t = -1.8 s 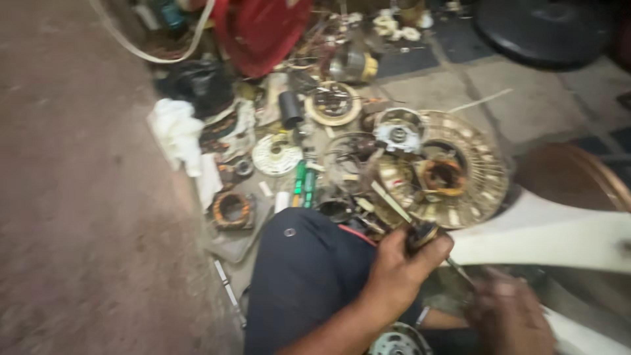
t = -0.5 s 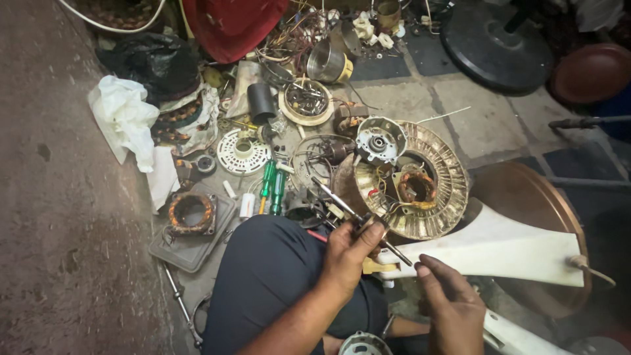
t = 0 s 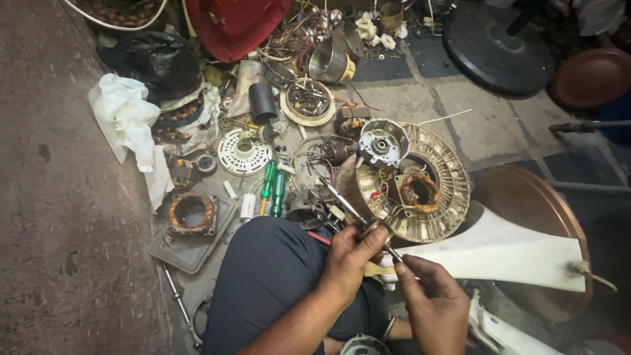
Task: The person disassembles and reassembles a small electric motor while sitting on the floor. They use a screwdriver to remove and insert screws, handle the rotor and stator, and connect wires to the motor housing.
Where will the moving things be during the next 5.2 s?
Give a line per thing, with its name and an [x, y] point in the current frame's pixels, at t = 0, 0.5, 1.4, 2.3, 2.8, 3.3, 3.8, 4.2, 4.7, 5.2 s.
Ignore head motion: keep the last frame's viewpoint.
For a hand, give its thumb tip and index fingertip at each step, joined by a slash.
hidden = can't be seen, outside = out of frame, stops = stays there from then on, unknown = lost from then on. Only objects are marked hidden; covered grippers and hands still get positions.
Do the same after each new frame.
rotor with steel shaft: [373, 229] [358, 228] [325, 142] [377, 243] [402, 258] [401, 217] [462, 207] [469, 204] [438, 196] [435, 194]
left hand: [381, 232]/[383, 238] [364, 231]/[368, 228] [344, 158]/[340, 135] [400, 256]/[392, 239] [411, 276]/[407, 260] [360, 175]/[358, 170] [360, 123]/[365, 112] [345, 161]/[343, 145] [292, 147]/[291, 139] [293, 141]/[292, 133]
right hand: [401, 269]/[404, 259] [463, 279]/[428, 257] [250, 310]/[245, 295] [376, 271]/[391, 247] [390, 290]/[405, 250] [391, 229]/[398, 211] [461, 217]/[453, 205] [461, 207]/[458, 202] [422, 202]/[444, 200] [424, 197]/[445, 191]

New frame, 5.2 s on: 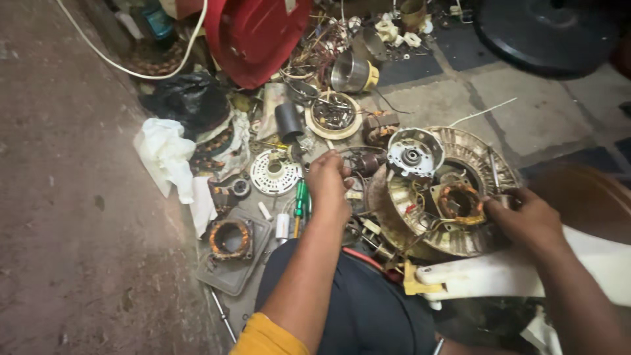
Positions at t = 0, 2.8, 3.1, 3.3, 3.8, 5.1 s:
rotor with steel shaft: [500, 200] [492, 203] [492, 203] [492, 203] hidden [512, 206]
white oil bottle with blue nozzle: hidden hidden hidden outside outside [594, 236]
left hand: [339, 158]/[336, 150] [359, 167]/[343, 148] [387, 178]/[345, 131] [394, 186]/[363, 135] [487, 206]/[502, 186] [493, 219]/[509, 195]

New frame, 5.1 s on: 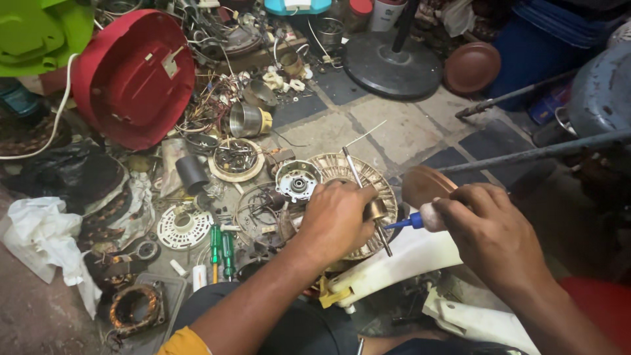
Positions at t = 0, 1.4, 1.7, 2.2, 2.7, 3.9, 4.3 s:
rotor with steel shaft: [375, 208] [253, 202] [239, 215] [240, 217] [240, 219] [241, 206] [268, 205]
white oil bottle with blue nozzle: [430, 217] [348, 172] [308, 158] [293, 160] [291, 159] [383, 185] [377, 180]
left hand: [366, 222]/[373, 200] [263, 212]/[250, 186] [248, 224]/[233, 203] [248, 228]/[234, 205] [248, 229]/[236, 207] [249, 218]/[234, 194] [276, 222]/[264, 192]
right hand: [451, 227]/[440, 207] [377, 193]/[376, 161] [347, 164]/[336, 151] [339, 164]/[322, 154] [337, 167]/[322, 157] [381, 197]/[401, 185] [391, 210]/[404, 197]

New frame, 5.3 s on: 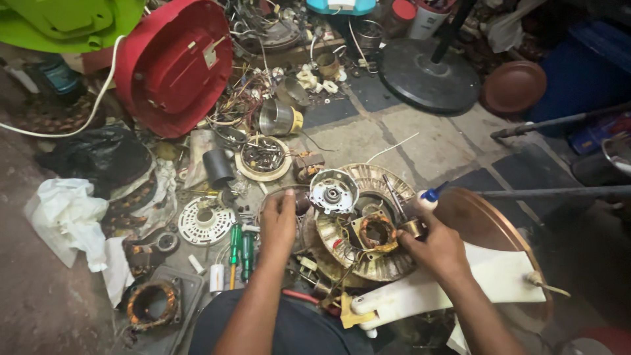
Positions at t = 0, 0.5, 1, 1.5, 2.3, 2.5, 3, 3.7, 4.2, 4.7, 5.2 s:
metal motor end cover with black gearbox: [333, 192] [331, 192] [339, 210] [383, 237] [400, 229] [395, 228] [391, 234] [393, 232] stops
left hand: [293, 191]/[289, 193] [316, 193]/[313, 193] [322, 200]/[321, 192] [394, 267]/[383, 227] [354, 252]/[349, 243] [353, 248]/[349, 239] [360, 256]/[353, 235] [358, 247]/[358, 229] [360, 240]/[357, 230] [362, 245]/[356, 234] [364, 238]/[357, 232]
right hand: [402, 237]/[416, 210] [405, 238]/[416, 222] [397, 223]/[395, 211] [387, 214]/[374, 206] [412, 242]/[425, 203] [404, 244]/[418, 204] [401, 252]/[417, 210] [399, 256]/[412, 208] [400, 251]/[404, 206] [402, 250]/[408, 206] [404, 248]/[415, 207]

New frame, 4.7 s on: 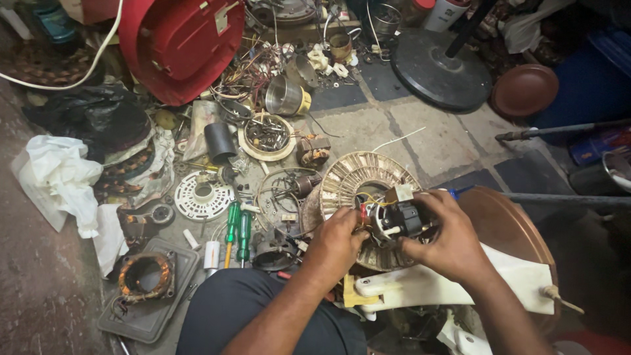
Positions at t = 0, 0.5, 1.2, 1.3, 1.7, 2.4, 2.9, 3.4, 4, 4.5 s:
metal motor end cover with black gearbox: [398, 219] [400, 219] [394, 221] [396, 221] [395, 220] [394, 219] [393, 218] [396, 228] [385, 232] [382, 228]
left hand: [365, 234]/[360, 222] [369, 226]/[362, 220] [362, 216]/[360, 213] [362, 217]/[359, 214] [363, 224]/[360, 211] [352, 239]/[345, 225] [355, 225]/[354, 204] [350, 234]/[346, 221] stops
right hand: [405, 242]/[416, 198] [407, 240]/[421, 201] [403, 241]/[417, 207] [404, 241]/[419, 207] [396, 242]/[412, 207] [397, 239]/[418, 211] [398, 239]/[419, 212] [402, 251]/[416, 216] [394, 258]/[407, 214] [390, 253]/[400, 211]

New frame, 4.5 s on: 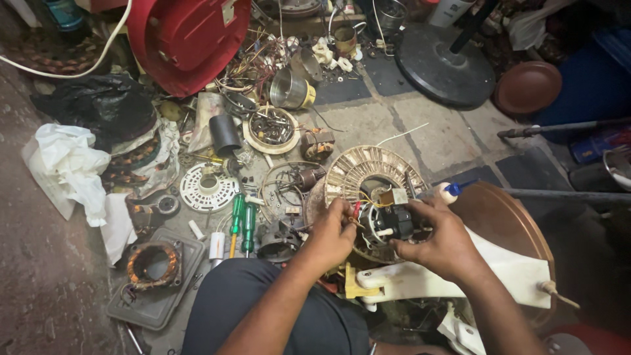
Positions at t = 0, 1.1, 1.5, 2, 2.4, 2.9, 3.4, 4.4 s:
left hand: [355, 228]/[351, 212] [357, 226]/[353, 215] [359, 221]/[352, 214] [359, 219]/[351, 215] [360, 227]/[358, 218] [362, 224]/[353, 195] [359, 223]/[348, 208] [357, 222]/[351, 214]
right hand: [395, 247]/[406, 206] [395, 242]/[406, 202] [394, 242]/[408, 202] [398, 241]/[406, 204] [398, 240]/[406, 209] [389, 238]/[416, 188] [384, 229]/[413, 192] [380, 236]/[417, 199]

